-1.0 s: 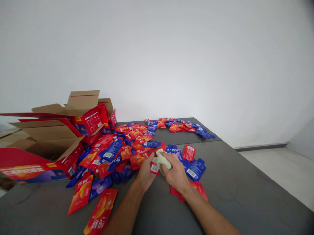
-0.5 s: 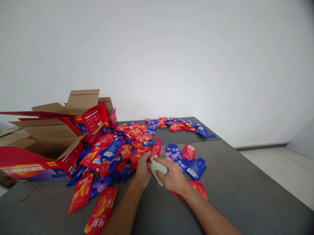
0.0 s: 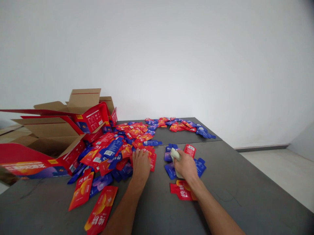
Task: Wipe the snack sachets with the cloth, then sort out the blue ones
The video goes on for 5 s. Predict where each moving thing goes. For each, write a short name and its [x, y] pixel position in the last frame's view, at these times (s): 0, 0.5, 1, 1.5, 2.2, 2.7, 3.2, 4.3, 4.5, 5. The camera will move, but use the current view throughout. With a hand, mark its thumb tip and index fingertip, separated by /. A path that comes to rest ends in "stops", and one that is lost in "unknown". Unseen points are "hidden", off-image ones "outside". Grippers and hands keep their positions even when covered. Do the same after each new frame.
pale green cloth: [175, 157] [174, 158] [162, 161] [167, 156] [167, 161] [161, 162] [162, 162] [168, 177] [171, 172] [172, 171]
blue sachet: [170, 171] [170, 171] [160, 150] [160, 160] [157, 153] [158, 153] [158, 159] [135, 151] [139, 150] [137, 156]
blue sachet: [169, 153] [169, 153] [169, 153] [169, 153] [169, 153] [169, 153] [169, 153] [169, 153] [169, 153] [161, 159]
left hand: [148, 157]/[149, 151] [170, 172]/[171, 160] [162, 165]/[161, 153] [162, 170]/[165, 150] [156, 152]/[153, 145] [154, 150]/[159, 151] [157, 152]/[160, 153] [144, 161]/[140, 149] [148, 159]/[147, 150] [160, 165]/[159, 154]
right hand: [176, 158]/[175, 153] [175, 158]/[175, 155] [164, 164]/[159, 156] [168, 159]/[165, 149] [167, 159]/[166, 151] [162, 165]/[157, 155] [163, 164]/[159, 155] [165, 172]/[164, 170] [169, 166]/[168, 165] [169, 164]/[168, 163]

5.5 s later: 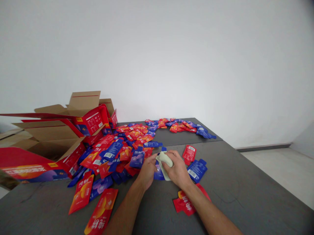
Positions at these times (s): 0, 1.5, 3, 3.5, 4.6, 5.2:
blue sachet: [158, 169] [159, 166] [133, 159] stops
blue sachet: hidden hidden [162, 161] [161, 155] [153, 159] [157, 162]
left hand: [160, 170]/[165, 155] [161, 154]/[166, 154] [161, 169]/[161, 157] [160, 169]/[162, 150] [152, 152]/[155, 149] [157, 155]/[159, 157]
right hand: [165, 162]/[162, 156] [170, 156]/[169, 149] [171, 162]/[168, 158] [164, 165]/[158, 161] [161, 166]/[158, 158] [165, 162]/[163, 154]

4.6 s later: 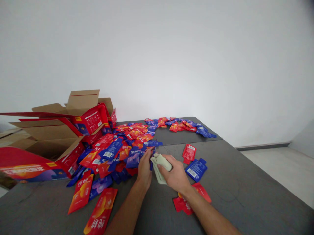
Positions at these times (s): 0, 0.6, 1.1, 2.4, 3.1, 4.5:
pale green cloth: [160, 166] [165, 162] [180, 161] [178, 170] [162, 172] [168, 165]
blue sachet: [152, 159] [157, 162] [151, 152] hidden hidden hidden
red sachet: [188, 199] [188, 199] [188, 199] [167, 172] [154, 161] [155, 158]
left hand: [152, 151]/[154, 148] [156, 155]/[159, 156] [152, 160]/[153, 152] [159, 164]/[157, 157] [154, 151]/[157, 154] [155, 157]/[150, 148]
right hand: [161, 165]/[158, 158] [165, 161]/[162, 154] [180, 158]/[179, 153] [173, 167]/[172, 165] [160, 168]/[159, 163] [167, 159]/[167, 152]

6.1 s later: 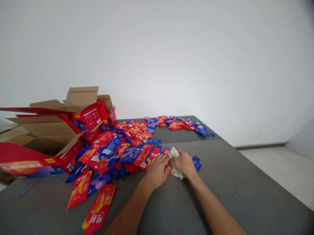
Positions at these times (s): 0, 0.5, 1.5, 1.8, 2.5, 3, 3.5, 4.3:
pale green cloth: [175, 162] [177, 158] [159, 166] [166, 160] [165, 159] [162, 169] [178, 168] [177, 162]
red sachet: [166, 157] [166, 156] [160, 154] [157, 159] [156, 164] [153, 153] [153, 156] [153, 158]
blue sachet: [196, 164] [196, 164] [196, 164] [196, 164] [196, 164] [196, 164] [196, 164] [168, 162]
left hand: [168, 167]/[171, 157] [164, 174]/[166, 155] [157, 162]/[161, 150] [156, 153]/[156, 145] [158, 150]/[162, 150] [154, 154]/[155, 145] [162, 164]/[165, 161] [168, 168]/[170, 165]
right hand: [174, 157]/[174, 154] [177, 152]/[177, 149] [161, 166]/[154, 161] [166, 157]/[164, 150] [166, 156]/[164, 148] [163, 165]/[158, 160] [178, 162]/[178, 160] [176, 154]/[176, 153]

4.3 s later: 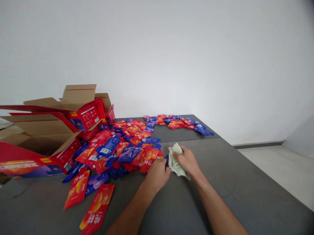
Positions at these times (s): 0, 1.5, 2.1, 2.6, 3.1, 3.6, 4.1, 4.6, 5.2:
pale green cloth: [176, 161] [166, 163] [167, 158] [161, 180] [167, 189] [167, 189] [167, 189] [167, 189] hidden
blue sachet: [167, 161] [154, 158] [159, 163] [154, 152] [139, 148] [145, 152] [145, 152] [145, 152] hidden
left hand: [167, 167]/[169, 164] [152, 150]/[147, 142] [160, 153]/[166, 152] [154, 154]/[156, 152] [149, 153]/[149, 148] [156, 162]/[157, 157] [158, 158]/[161, 146] [165, 143]/[166, 133] [166, 124]/[164, 118]
right hand: [175, 153]/[175, 152] [165, 157]/[164, 151] [168, 153]/[166, 147] [159, 173]/[157, 172] [162, 159]/[161, 160] [160, 162]/[155, 160] [166, 157]/[164, 149] [172, 142]/[170, 135] [184, 122]/[188, 118]

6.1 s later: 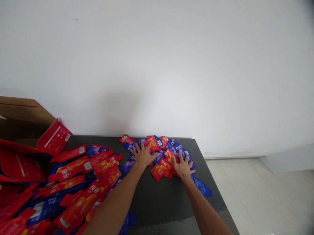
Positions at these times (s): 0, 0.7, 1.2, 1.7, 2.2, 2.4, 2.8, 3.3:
bunch of red and blue sachets: [163, 159] [163, 172] [168, 207] [165, 226] [160, 224] [160, 224] [160, 224] outside
red sachet: [126, 140] [126, 140] [126, 140] [126, 140] [130, 143] [131, 143] [155, 159] [166, 190]
blue sachet: hidden [174, 146] [174, 146] [174, 146] [173, 145] [173, 144] [172, 157] [180, 190]
left hand: [158, 153]/[150, 142] [162, 171]/[158, 158] [165, 211]/[162, 188] [165, 216]/[160, 197] [148, 159]/[144, 149] [148, 157]/[141, 149] [166, 181]/[163, 171] [180, 234]/[178, 210]
right hand: [174, 156]/[180, 151] [172, 171]/[177, 164] [179, 210]/[184, 197] [178, 201]/[182, 194] [171, 160]/[174, 152] [170, 156]/[175, 148] [171, 171]/[173, 163] [179, 215]/[179, 202]

